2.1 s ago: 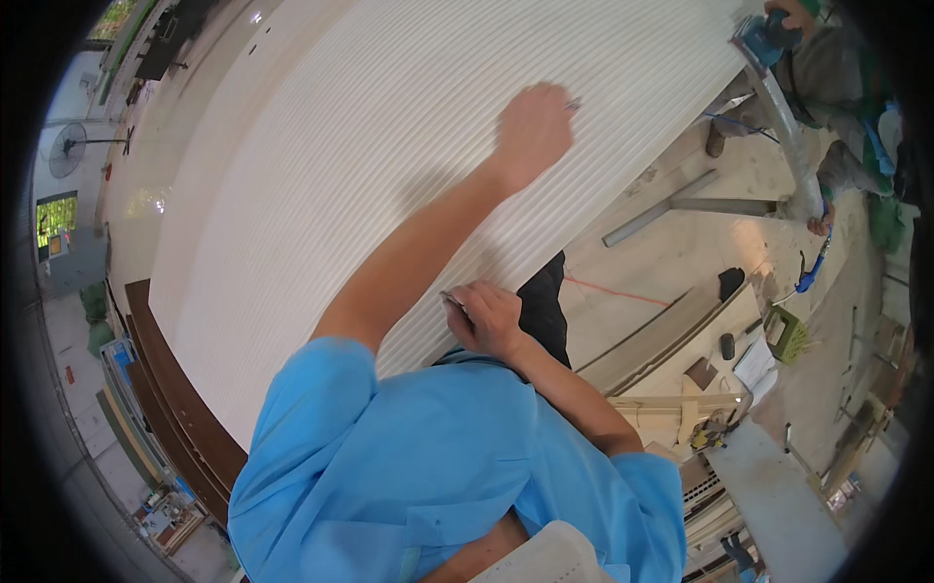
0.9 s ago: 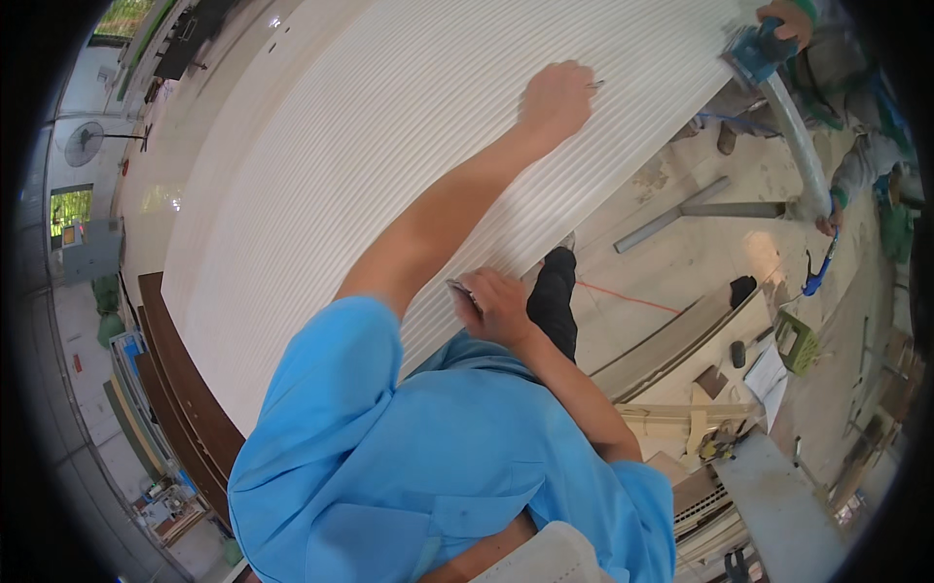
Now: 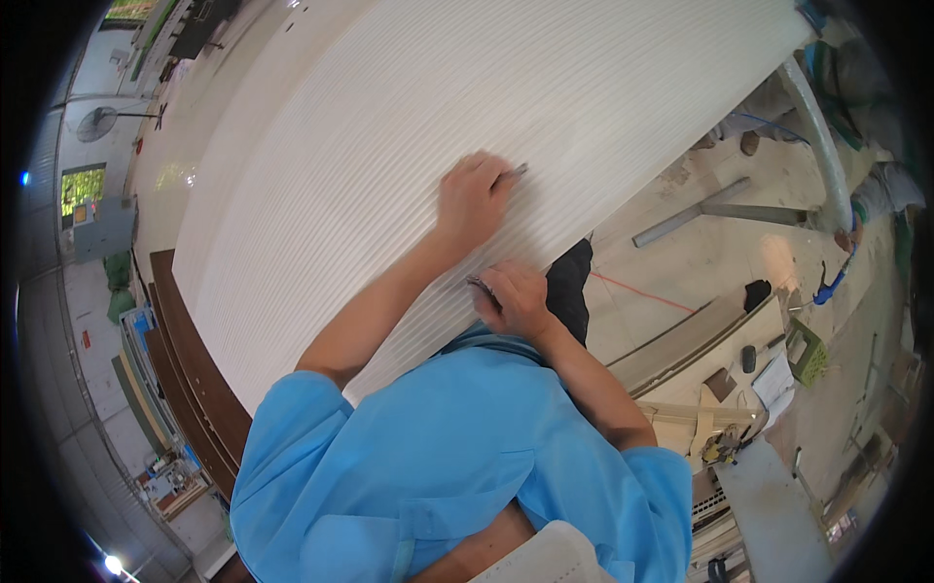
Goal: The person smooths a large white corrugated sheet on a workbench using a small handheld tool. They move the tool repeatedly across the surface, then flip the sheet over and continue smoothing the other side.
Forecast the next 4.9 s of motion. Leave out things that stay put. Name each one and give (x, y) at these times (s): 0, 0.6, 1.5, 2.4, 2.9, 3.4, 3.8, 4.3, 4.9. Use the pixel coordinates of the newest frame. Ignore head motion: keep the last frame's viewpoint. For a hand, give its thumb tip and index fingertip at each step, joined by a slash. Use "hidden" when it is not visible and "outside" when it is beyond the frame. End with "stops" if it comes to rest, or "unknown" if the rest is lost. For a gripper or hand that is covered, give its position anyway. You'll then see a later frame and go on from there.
folded piece of sandpaper: (514, 173) (425, 255) (458, 218) (387, 302) (666, 67) (422, 266) (446, 220) (665, 49) (452, 215)
folded wad of sandpaper: (483, 290) (483, 290) (473, 294) (471, 298) (472, 302) (472, 305) (476, 307) (477, 319) (469, 313)
left hand: (512, 175)/(507, 176) (426, 255)/(421, 256) (467, 219)/(464, 218) (390, 296)/(390, 296) (652, 74)/(649, 74) (422, 261)/(418, 260) (447, 224)/(443, 223) (646, 59)/(648, 57) (444, 221)/(440, 224)
right hand: (476, 284)/(480, 277) (476, 287)/(479, 278) (467, 290)/(469, 283) (468, 294)/(470, 288) (465, 296)/(467, 288) (469, 299)/(469, 293) (470, 302)/(471, 295) stops

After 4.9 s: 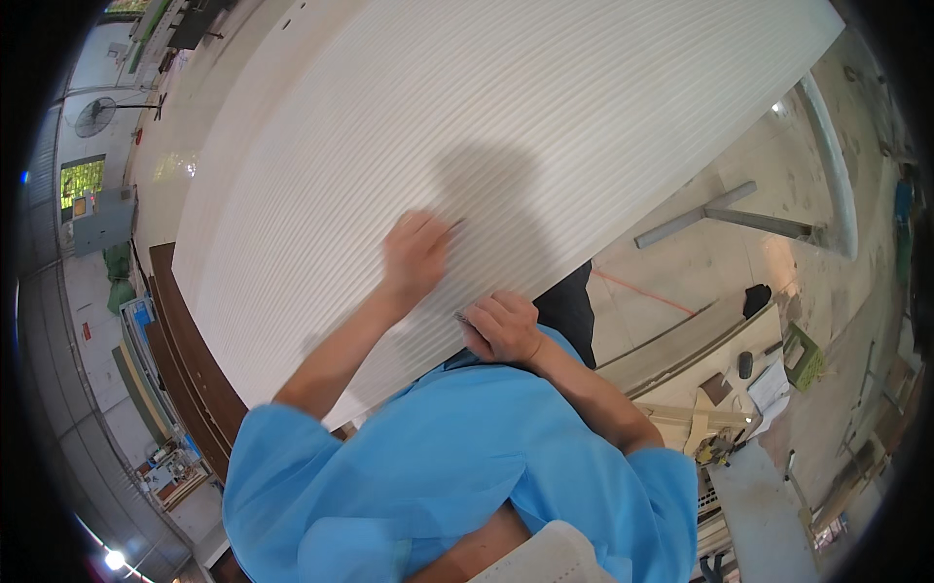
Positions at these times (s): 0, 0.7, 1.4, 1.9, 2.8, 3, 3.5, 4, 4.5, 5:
folded piece of sandpaper: (454, 226) (394, 273) (445, 225) (665, 61) (675, 52) (601, 101) (415, 240) (607, 90) (407, 254) (577, 109)
left hand: (445, 231)/(441, 235) (395, 271)/(397, 266) (444, 227)/(442, 228) (638, 72)/(642, 71) (664, 59)/(662, 56) (587, 108)/(588, 107) (415, 244)/(411, 245) (589, 99)/(600, 96) (401, 260)/(405, 255) (565, 114)/(565, 113)

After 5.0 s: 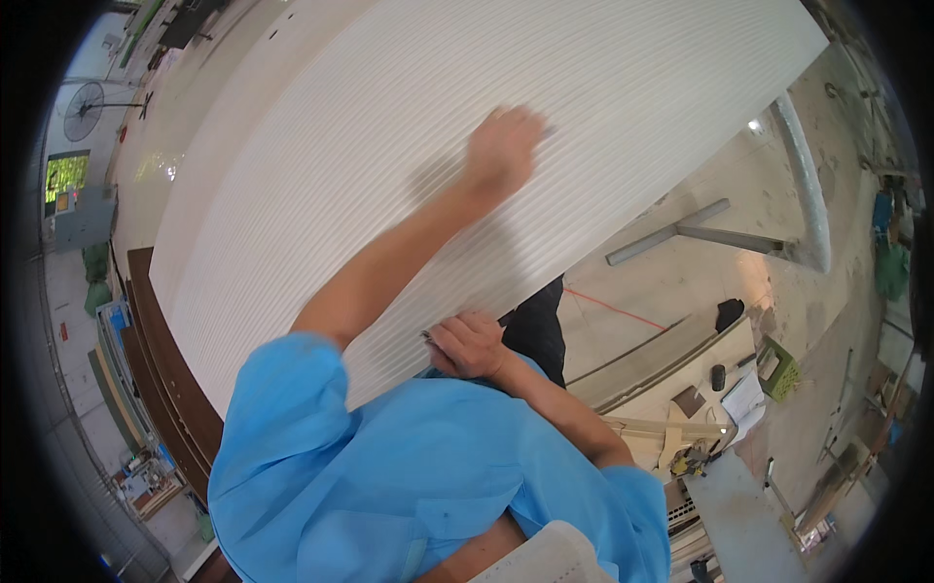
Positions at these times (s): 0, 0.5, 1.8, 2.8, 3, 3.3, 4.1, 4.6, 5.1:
folded piece of sandpaper: (547, 130) (467, 186) (633, 63) (625, 68) (624, 69) (337, 281) (396, 227) (610, 76) (350, 264)
folded wad of sandpaper: (433, 341) (437, 338) (479, 319) (465, 319) stops
left hand: (535, 135)/(536, 134) (455, 195)/(461, 190) (607, 74)/(620, 69) (576, 93)/(588, 87) (599, 79)/(610, 75) (341, 281)/(342, 274) (394, 234)/(391, 230) (584, 88)/(589, 84) (347, 271)/(347, 266)
right hand: (432, 339)/(436, 330) (434, 338)/(437, 331) (467, 308)/(467, 302) (460, 314)/(464, 307) stops

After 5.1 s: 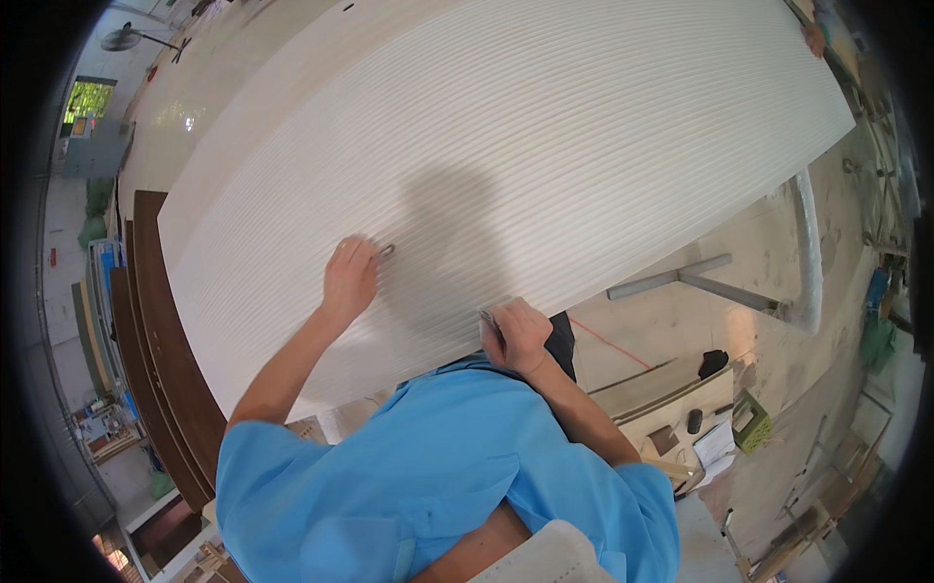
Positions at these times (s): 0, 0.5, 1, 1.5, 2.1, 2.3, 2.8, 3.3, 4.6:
folded piece of sandpaper: (384, 251) (655, 127) (424, 215) (602, 131) (390, 236) (515, 169) (589, 135) (470, 195) (520, 189)
folded wad of sandpaper: (493, 325) (532, 315) (587, 267) (586, 260) (585, 264) (583, 264) (584, 259) (584, 265) (596, 253)
left hand: (378, 257)/(381, 253) (624, 138)/(633, 132) (416, 226)/(413, 224) (585, 137)/(590, 135) (387, 238)/(393, 234) (503, 173)/(507, 170) (583, 138)/(580, 136) (472, 199)/(474, 194) (512, 193)/(513, 193)
right hand: (488, 318)/(491, 315) (521, 314)/(522, 304) (576, 259)/(576, 255) (578, 254)/(581, 244) (576, 256)/(579, 248) (574, 257)/(577, 247) (575, 253)/(580, 244) (576, 255)/(579, 252) (587, 243)/(589, 236)

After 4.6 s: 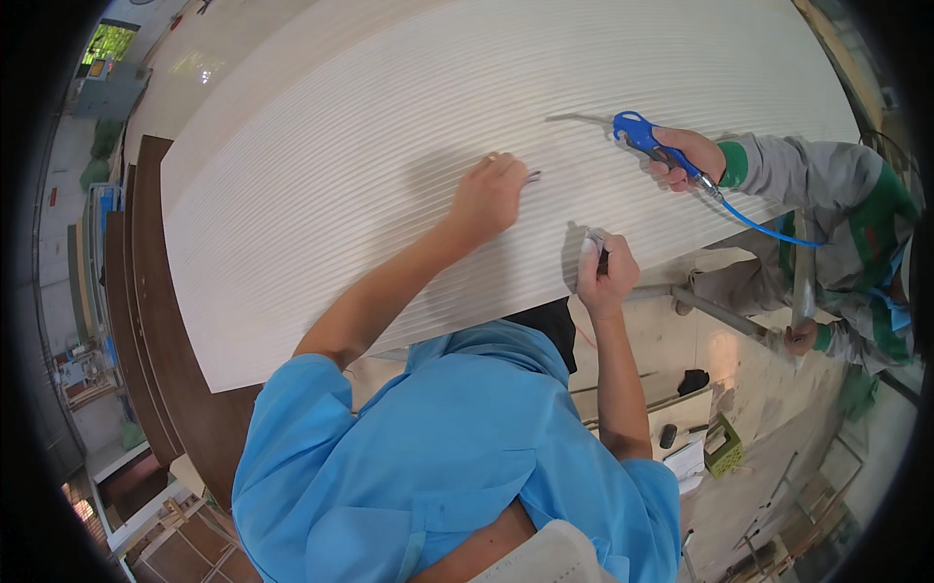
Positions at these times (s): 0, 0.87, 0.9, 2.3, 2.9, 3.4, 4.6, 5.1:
folded piece of sandpaper: (530, 176) (488, 200) (505, 194) (555, 185) (567, 187) (555, 195) hidden (558, 128)
left hand: (522, 179)/(523, 179) (492, 199)/(493, 196) (504, 194)/(505, 192) (567, 182)/(563, 180) (572, 187)/(569, 186) (569, 190)/(562, 190) (594, 138)/(600, 134) (549, 132)/(551, 130)
right hand: (590, 239)/(592, 232) (585, 250)/(586, 243) (584, 251)/(586, 244) (578, 246)/(582, 240) (577, 246)/(582, 241) (577, 247)/(582, 241) (583, 254)/(587, 247) (581, 257)/(583, 251)

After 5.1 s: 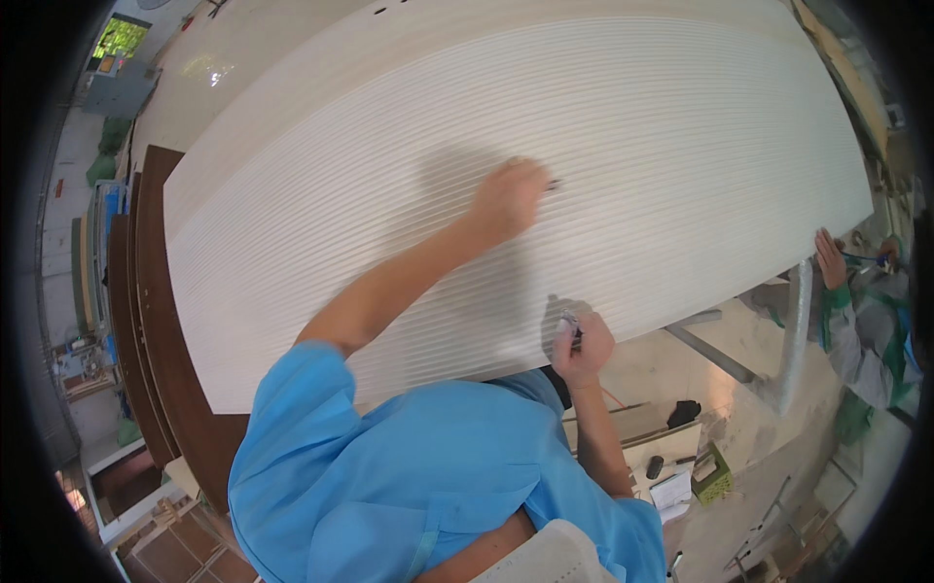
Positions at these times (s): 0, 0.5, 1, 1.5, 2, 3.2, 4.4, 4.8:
folded piece of sandpaper: (550, 185) (423, 225) (634, 156) (483, 201) (571, 157) (410, 202) hidden (459, 180)
left hand: (541, 189)/(543, 187) (430, 227)/(431, 224) (618, 157)/(616, 156) (478, 204)/(481, 202) (556, 161)/(557, 157) (409, 206)/(409, 201) (585, 152)/(595, 148) (454, 182)/(454, 182)

